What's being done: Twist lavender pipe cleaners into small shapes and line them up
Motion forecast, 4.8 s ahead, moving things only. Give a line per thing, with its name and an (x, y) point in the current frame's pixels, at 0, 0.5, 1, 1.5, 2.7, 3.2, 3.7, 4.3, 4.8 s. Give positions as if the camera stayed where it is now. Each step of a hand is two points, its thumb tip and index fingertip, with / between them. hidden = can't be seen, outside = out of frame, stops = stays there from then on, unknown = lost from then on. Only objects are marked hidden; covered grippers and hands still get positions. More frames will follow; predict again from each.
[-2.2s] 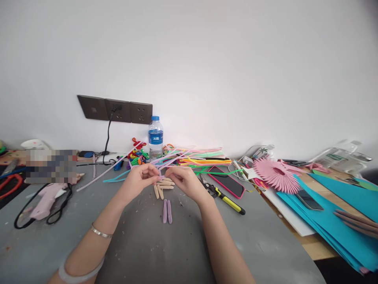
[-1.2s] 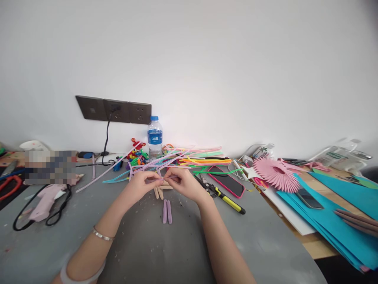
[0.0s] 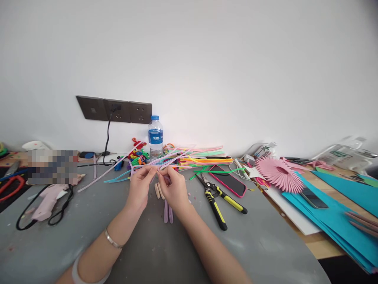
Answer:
lavender pipe cleaner twisted into a short piece: (159, 173) (161, 180) (161, 170) (162, 169) (162, 175) (162, 173) (162, 194) stops
left hand: (158, 167)/(158, 171) (156, 166)/(156, 174) (163, 170)/(161, 176) (161, 169)/(160, 174) (157, 175)/(157, 176) (160, 172)/(158, 177) (168, 194)/(167, 194) (167, 187)/(165, 192) (167, 187)/(165, 192)
right hand: (159, 175)/(160, 180) (161, 172)/(158, 174) (166, 170)/(162, 172) (166, 170)/(163, 173) (166, 174)/(166, 177) (167, 174)/(167, 176) (167, 193)/(164, 196) (165, 184)/(165, 186) (165, 182)/(165, 185)

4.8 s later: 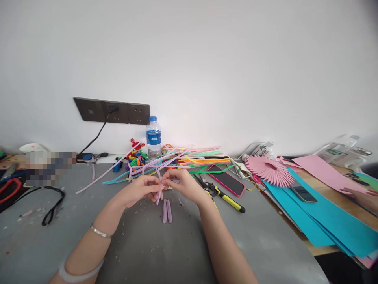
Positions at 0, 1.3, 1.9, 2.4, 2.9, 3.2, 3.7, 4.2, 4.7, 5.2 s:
lavender pipe cleaner twisted into a short piece: (160, 192) (157, 169) (161, 172) (162, 182) (157, 200) (157, 196) (157, 179) (154, 171) (160, 171) (161, 179)
left hand: (165, 187)/(163, 192) (154, 166)/(153, 168) (156, 173)/(156, 175) (158, 180)/(160, 185) (165, 193)/(161, 201) (164, 189)/(161, 194) (160, 172)/(158, 177) (154, 167)/(153, 168) (159, 173)/(158, 173) (162, 178)/(163, 183)
right hand: (164, 182)/(163, 185) (161, 174)/(158, 173) (165, 172)/(166, 175) (168, 180)/(168, 184) (164, 193)/(161, 196) (164, 185)/(164, 187) (161, 175)/(159, 177) (154, 178)/(154, 177) (163, 172)/(165, 173) (166, 173)/(165, 176)

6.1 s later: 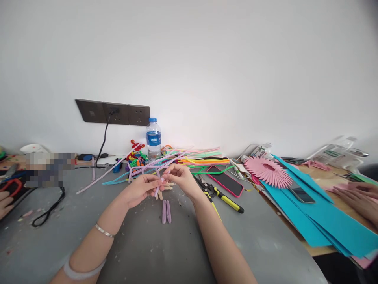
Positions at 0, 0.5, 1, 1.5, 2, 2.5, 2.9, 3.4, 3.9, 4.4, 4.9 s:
lavender pipe cleaner twisted into a short piece: (159, 186) (158, 185) (157, 171) (158, 173) (162, 172) (162, 171) (165, 181) (176, 213) (172, 216) stops
short twisted lavender pipe cleaner piece: (164, 211) (164, 211) (164, 211) (164, 211) (164, 211) (164, 211) (164, 211) (164, 211) (164, 211) (165, 215) (161, 219)
left hand: (164, 181)/(163, 186) (161, 175)/(158, 180) (158, 169)/(156, 171) (159, 171)/(157, 174) (158, 174)/(158, 174) (157, 174)/(157, 175) (160, 179)/(161, 182) (174, 206)/(176, 210) (162, 192)/(175, 198) (168, 203)/(168, 203) (167, 210)/(168, 209)
right hand: (164, 176)/(166, 175) (162, 176)/(165, 178) (160, 177)/(158, 178) (161, 177)/(159, 176) (163, 174)/(163, 171) (165, 173)/(167, 175) (168, 172)/(168, 173) (180, 160)/(175, 161) (179, 161)/(175, 164) (170, 212)/(171, 203) (174, 211)/(174, 207)

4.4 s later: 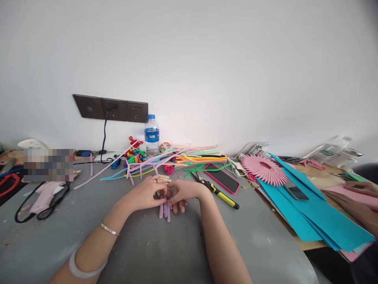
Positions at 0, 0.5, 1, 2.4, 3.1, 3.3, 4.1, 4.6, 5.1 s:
long lavender pipe cleaner: hidden hidden hidden (161, 160) (174, 162) (178, 162) (184, 167) (177, 158) (177, 156)
short twisted lavender pipe cleaner piece: (161, 210) (158, 214) stops
left hand: (165, 199)/(165, 199) (164, 205)/(165, 204) (167, 208)/(163, 203) (156, 167)/(156, 171) (161, 172)/(163, 177) (164, 177)/(164, 181) (157, 167)/(155, 172) (161, 174)/(160, 175) (159, 175)/(162, 174)
right hand: (166, 207)/(168, 199) (170, 206)/(170, 202) (172, 204)/(169, 203) (159, 170)/(155, 163) (172, 160)/(170, 173) (169, 163)/(167, 175) (164, 170)/(162, 166) (167, 165)/(163, 166) (166, 165)/(163, 168)

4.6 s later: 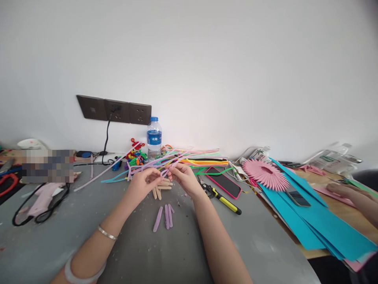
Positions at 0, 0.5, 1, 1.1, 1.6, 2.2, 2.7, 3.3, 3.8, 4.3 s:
long lavender pipe cleaner: (180, 161) (179, 159) (181, 156) (181, 156) (183, 156) (183, 156) (173, 161) (169, 168) (174, 177) (168, 183)
left hand: (164, 178)/(162, 178) (162, 178)/(164, 177) (160, 178)/(164, 177) (160, 178)/(164, 177) (160, 178)/(164, 177) (163, 177)/(164, 174) (170, 187)/(166, 189) (169, 182)/(167, 184) (161, 171)/(157, 176) (155, 167)/(152, 168)
right hand: (170, 169)/(166, 169) (169, 168)/(165, 171) (168, 169)/(165, 172) (168, 169)/(165, 172) (168, 168)/(164, 170) (169, 167)/(169, 170) (167, 178)/(166, 182) (164, 177)/(165, 178) (162, 174)/(163, 174) (155, 176)/(155, 172)

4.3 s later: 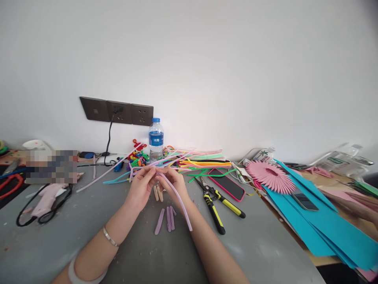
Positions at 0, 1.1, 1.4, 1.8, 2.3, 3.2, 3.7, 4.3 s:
long lavender pipe cleaner: (170, 185) (171, 173) (171, 178) (168, 181) (166, 178) (167, 178) (166, 180) (164, 178)
left hand: (157, 169)/(155, 170) (166, 182)/(163, 188) (167, 188)/(166, 193) (170, 191)/(171, 195) (170, 189)/(163, 196) (169, 186)/(160, 192) (170, 186)/(164, 193) (167, 178)/(162, 187)
right hand: (157, 178)/(157, 174) (167, 173)/(168, 181) (166, 182)/(167, 187) (164, 186)/(167, 191) (164, 180)/(167, 183) (165, 182)/(166, 184) (167, 178)/(168, 185) (166, 176)/(166, 180)

